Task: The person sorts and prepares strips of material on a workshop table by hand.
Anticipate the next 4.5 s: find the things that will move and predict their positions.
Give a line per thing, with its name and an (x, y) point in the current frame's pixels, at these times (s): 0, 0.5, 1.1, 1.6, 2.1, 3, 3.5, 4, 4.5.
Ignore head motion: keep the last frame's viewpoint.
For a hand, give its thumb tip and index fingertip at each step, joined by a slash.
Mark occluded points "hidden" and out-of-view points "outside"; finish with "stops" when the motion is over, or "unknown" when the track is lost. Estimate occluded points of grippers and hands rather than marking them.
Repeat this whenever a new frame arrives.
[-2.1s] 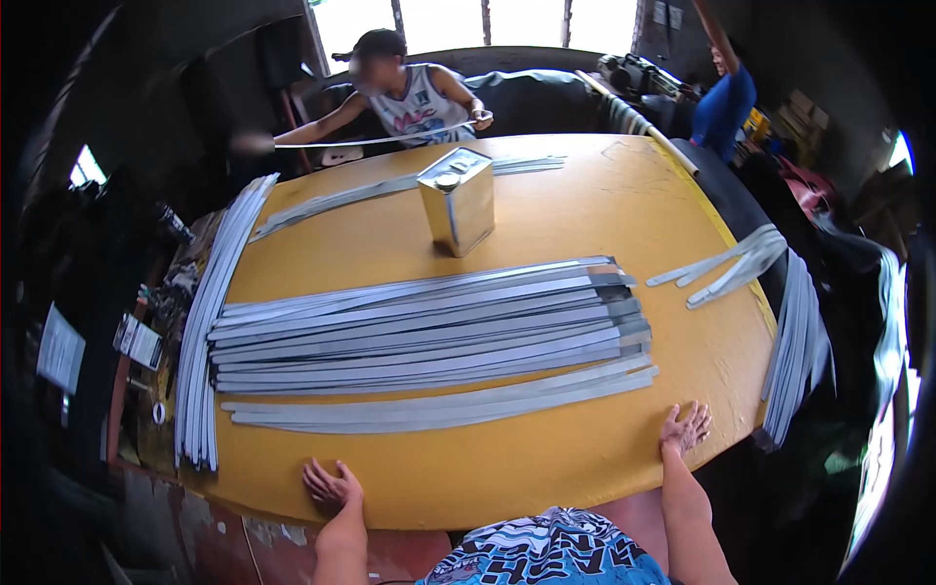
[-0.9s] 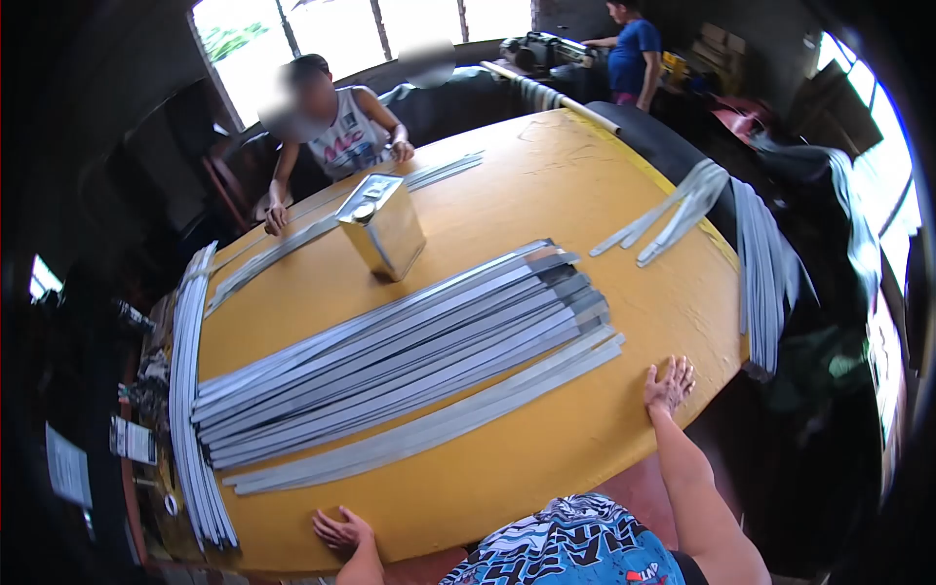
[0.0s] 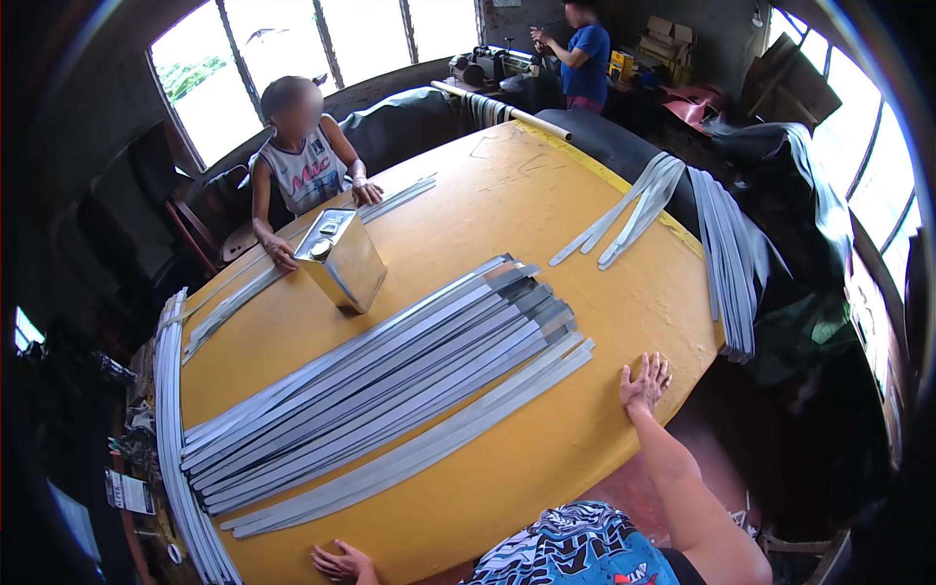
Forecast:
right hand: (628, 369)/(648, 356) (627, 369)/(647, 355) (628, 369)/(647, 355) (668, 296)/(673, 288) (670, 279)/(676, 271) unknown

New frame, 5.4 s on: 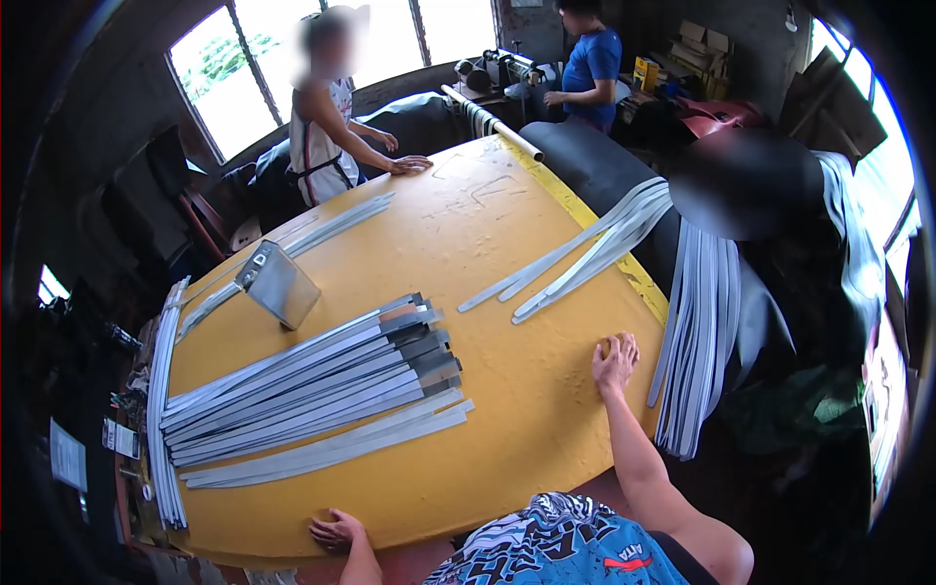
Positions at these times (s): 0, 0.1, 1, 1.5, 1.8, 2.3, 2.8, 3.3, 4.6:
left hand: (329, 511)/(311, 520) (329, 511)/(311, 519) (330, 511)/(311, 521) (331, 512)/(311, 520) (371, 498)/(336, 493) (544, 478)/(537, 445) (539, 476)/(531, 447) (531, 487)/(536, 464) (471, 539)/(487, 521)
right hand: (600, 348)/(611, 340) (600, 348)/(611, 340) (601, 349)/(611, 340) (595, 352)/(607, 336) (577, 366)/(598, 335) (567, 416)/(579, 390) (586, 429)/(592, 421) outside outside

